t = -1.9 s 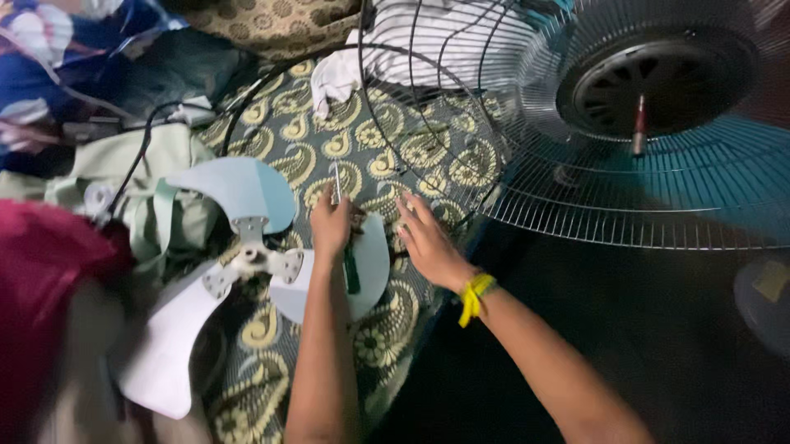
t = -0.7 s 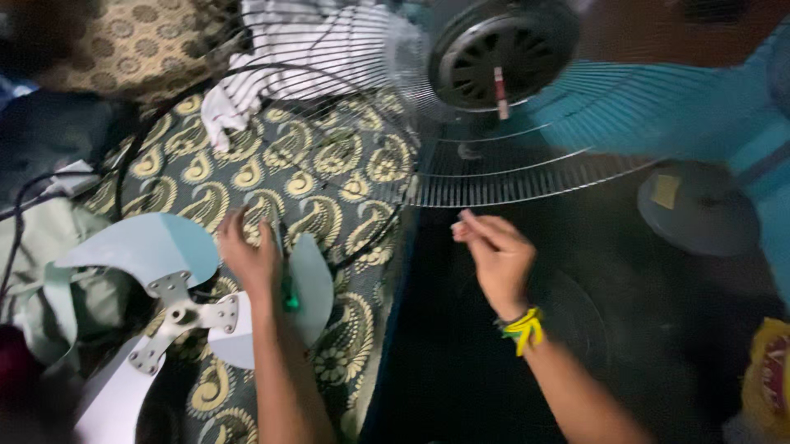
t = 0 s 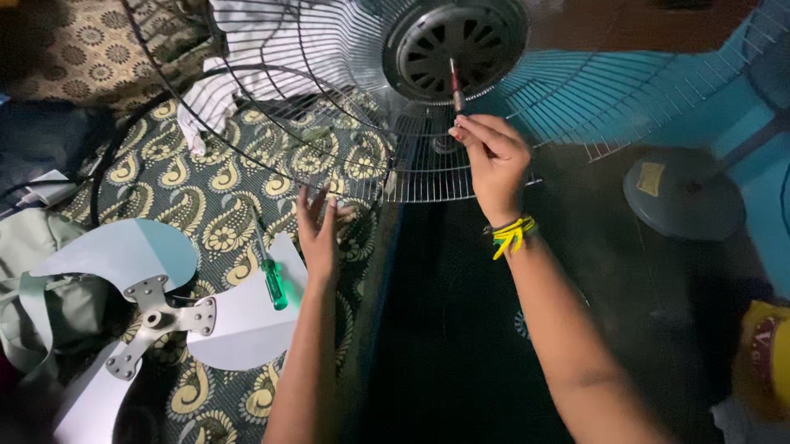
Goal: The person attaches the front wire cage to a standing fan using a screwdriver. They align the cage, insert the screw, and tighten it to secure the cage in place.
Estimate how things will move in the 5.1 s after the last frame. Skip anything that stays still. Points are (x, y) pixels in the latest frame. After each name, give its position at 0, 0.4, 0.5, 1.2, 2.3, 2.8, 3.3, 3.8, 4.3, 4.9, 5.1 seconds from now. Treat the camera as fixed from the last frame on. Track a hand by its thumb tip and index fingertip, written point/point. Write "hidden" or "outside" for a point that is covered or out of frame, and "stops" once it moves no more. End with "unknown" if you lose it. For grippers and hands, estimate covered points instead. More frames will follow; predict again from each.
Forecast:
left hand: (329, 202)/(304, 186) (337, 192)/(340, 185) stops
right hand: (458, 130)/(459, 117) (458, 113)/(451, 107) (454, 114)/(451, 106) (452, 114)/(450, 105) (440, 110)/(446, 109) (437, 110)/(444, 112) (443, 105)/(455, 108) (432, 101)/(463, 112) (436, 102)/(458, 119) (428, 112)/(455, 117) (437, 104)/(457, 112)

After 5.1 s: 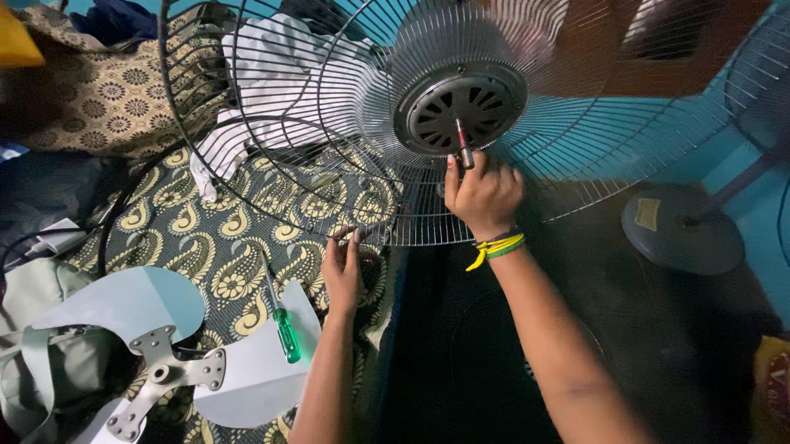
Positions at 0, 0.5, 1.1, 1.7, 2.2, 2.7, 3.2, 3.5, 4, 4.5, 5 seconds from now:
right hand: (452, 157)/(470, 164) (438, 161)/(471, 180) (452, 152)/(463, 169) (451, 155)/(465, 175) (453, 156)/(471, 172) (456, 159)/(472, 172) (445, 166)/(473, 171) (452, 157)/(472, 177) (450, 158)/(467, 172) stops

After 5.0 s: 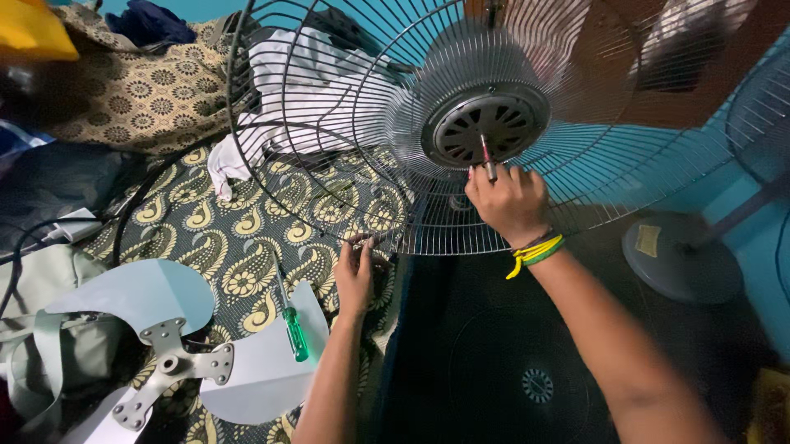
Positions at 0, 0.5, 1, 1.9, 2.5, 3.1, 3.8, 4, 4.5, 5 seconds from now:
small metal screw: hidden hidden hidden hidden hidden hidden hidden hidden (437, 190) (422, 152)
left hand: (368, 245)/(368, 238) (369, 244)/(368, 238) (369, 243)/(368, 237) (369, 242)/(369, 237) (369, 246)/(366, 240) (360, 250)/(353, 233) (324, 266)/(300, 257) (339, 267)/(317, 254) (353, 250)/(333, 239) (357, 250)/(334, 236)
right hand: (473, 170)/(488, 182) (474, 172)/(489, 183) (476, 173)/(490, 181) (469, 167)/(479, 181) (476, 174)/(495, 190) (399, 301)/(402, 302) (313, 257)/(308, 233) (353, 280)/(343, 265) (442, 200)/(447, 189) (423, 158)/(431, 149)

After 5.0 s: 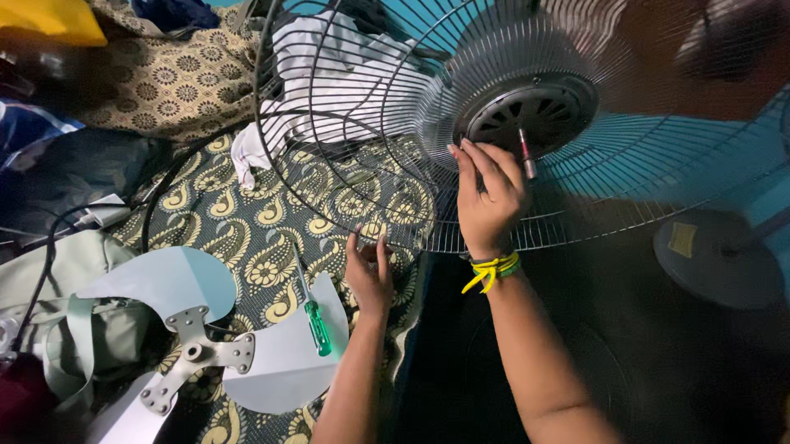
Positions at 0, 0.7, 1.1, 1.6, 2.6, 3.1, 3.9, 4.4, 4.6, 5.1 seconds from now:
round wire fan cage: (525, 121) (528, 119) (530, 119) (534, 119) (537, 121) (537, 120) (544, 124) (534, 130) (530, 123) (534, 110)
small metal screw: (457, 144) (461, 139) (461, 138) (462, 137) (467, 141) (469, 134) hidden hidden hidden hidden
left hand: (383, 242)/(360, 228) (382, 242)/(359, 228) (397, 244)/(379, 230) (389, 238)/(382, 232) (391, 240)/(382, 237) (392, 240)/(384, 236) (396, 241)/(386, 242) (392, 241)/(380, 231) (391, 237)/(376, 238) (384, 227)/(370, 224)
right hand: (457, 151)/(466, 141) (462, 147)/(471, 139) (462, 149)/(466, 136) (464, 148)/(470, 135) (469, 148)/(479, 139) (465, 138)/(477, 135) (473, 277)/(466, 271) (739, 259)/(768, 241) (732, 194)/(716, 205) (728, 197)/(708, 208)

